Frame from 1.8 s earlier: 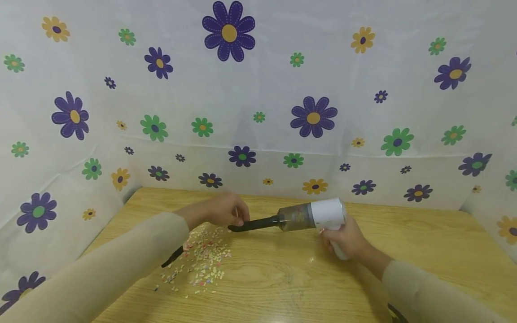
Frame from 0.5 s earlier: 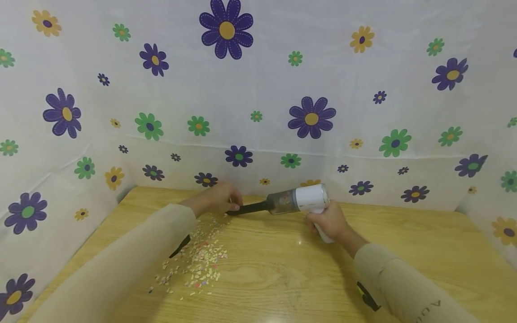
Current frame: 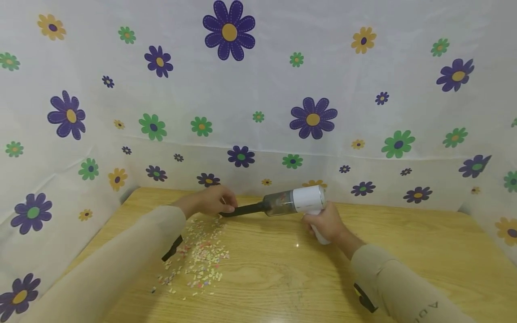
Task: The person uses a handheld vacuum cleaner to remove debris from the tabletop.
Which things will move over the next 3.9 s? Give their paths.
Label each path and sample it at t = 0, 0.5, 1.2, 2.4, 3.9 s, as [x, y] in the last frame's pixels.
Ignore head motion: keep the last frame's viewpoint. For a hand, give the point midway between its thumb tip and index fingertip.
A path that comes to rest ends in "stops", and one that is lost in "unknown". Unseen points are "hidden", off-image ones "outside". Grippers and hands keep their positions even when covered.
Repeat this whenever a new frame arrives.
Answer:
white handheld vacuum cleaner with black nozzle: [287, 202] [283, 203] [273, 201] [248, 200] [211, 206]
left hand: [229, 207] [225, 207] [219, 206] [197, 209] [161, 218]
right hand: [294, 211] [290, 211] [281, 209] [259, 208] [226, 210]

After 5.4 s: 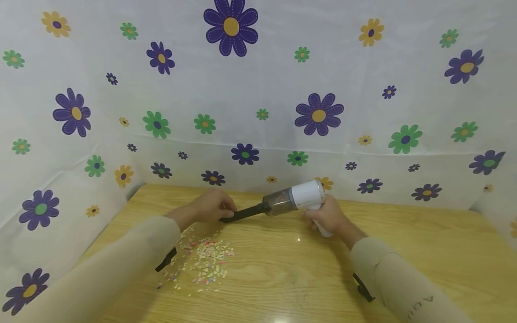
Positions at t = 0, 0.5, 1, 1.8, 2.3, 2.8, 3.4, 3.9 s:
white handheld vacuum cleaner with black nozzle: [286, 200] [283, 204] [280, 208] [280, 213] [293, 212] [295, 208] [295, 219] [287, 226]
left hand: [228, 211] [225, 219] [219, 226] [218, 234] [230, 230] [234, 225] [233, 242] [223, 253]
right hand: [293, 207] [292, 209] [288, 211] [287, 215] [300, 214] [303, 212] [304, 222] [295, 225]

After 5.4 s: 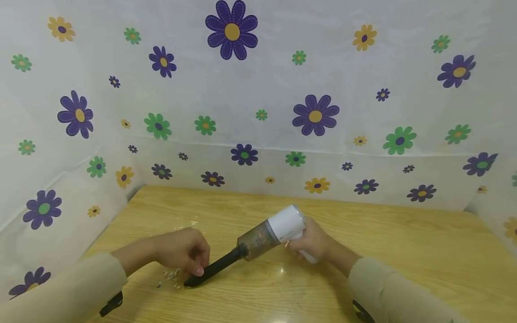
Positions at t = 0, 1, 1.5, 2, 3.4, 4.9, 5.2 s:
white handheld vacuum cleaner with black nozzle: [264, 236] [274, 219] [271, 210] [272, 203] [256, 198] [258, 209] [257, 212]
left hand: [200, 265] [213, 241] [212, 226] [214, 214] [204, 211] [201, 228] [201, 232]
right hand: [277, 236] [285, 222] [281, 215] [280, 212] [267, 207] [270, 216] [269, 218]

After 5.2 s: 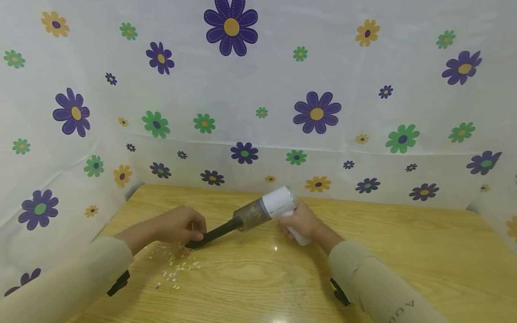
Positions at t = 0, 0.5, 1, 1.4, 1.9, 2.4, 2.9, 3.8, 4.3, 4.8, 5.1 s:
white handheld vacuum cleaner with black nozzle: [258, 212] [256, 217] [253, 222] [246, 228] [253, 213] [254, 201] [251, 198] [246, 196] [247, 196] [253, 198] [254, 198]
left hand: [200, 232] [198, 241] [193, 252] [183, 259] [189, 233] [196, 215] [190, 214] [186, 208] [191, 205] [196, 204] [196, 205]
right hand: [269, 217] [268, 220] [266, 224] [260, 228] [263, 220] [263, 211] [261, 207] stops

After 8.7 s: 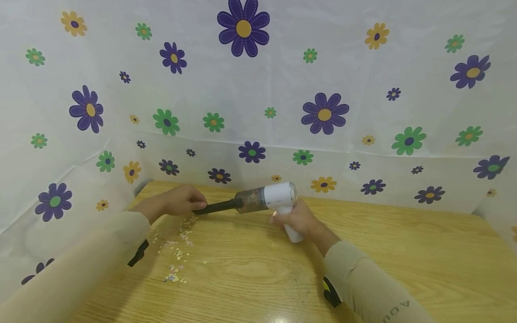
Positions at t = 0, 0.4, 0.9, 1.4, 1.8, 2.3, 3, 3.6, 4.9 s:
white handheld vacuum cleaner with black nozzle: [258, 198] [257, 198] [250, 195] [244, 196] [246, 201] [248, 204] [260, 211] [277, 223] [257, 209]
left hand: [202, 205] [204, 206] [198, 204] [191, 207] [192, 213] [192, 220] [200, 232] [213, 247] [207, 221]
right hand: [265, 210] [264, 209] [259, 207] [254, 207] [258, 209] [259, 213] [271, 219] [287, 228] [266, 221]

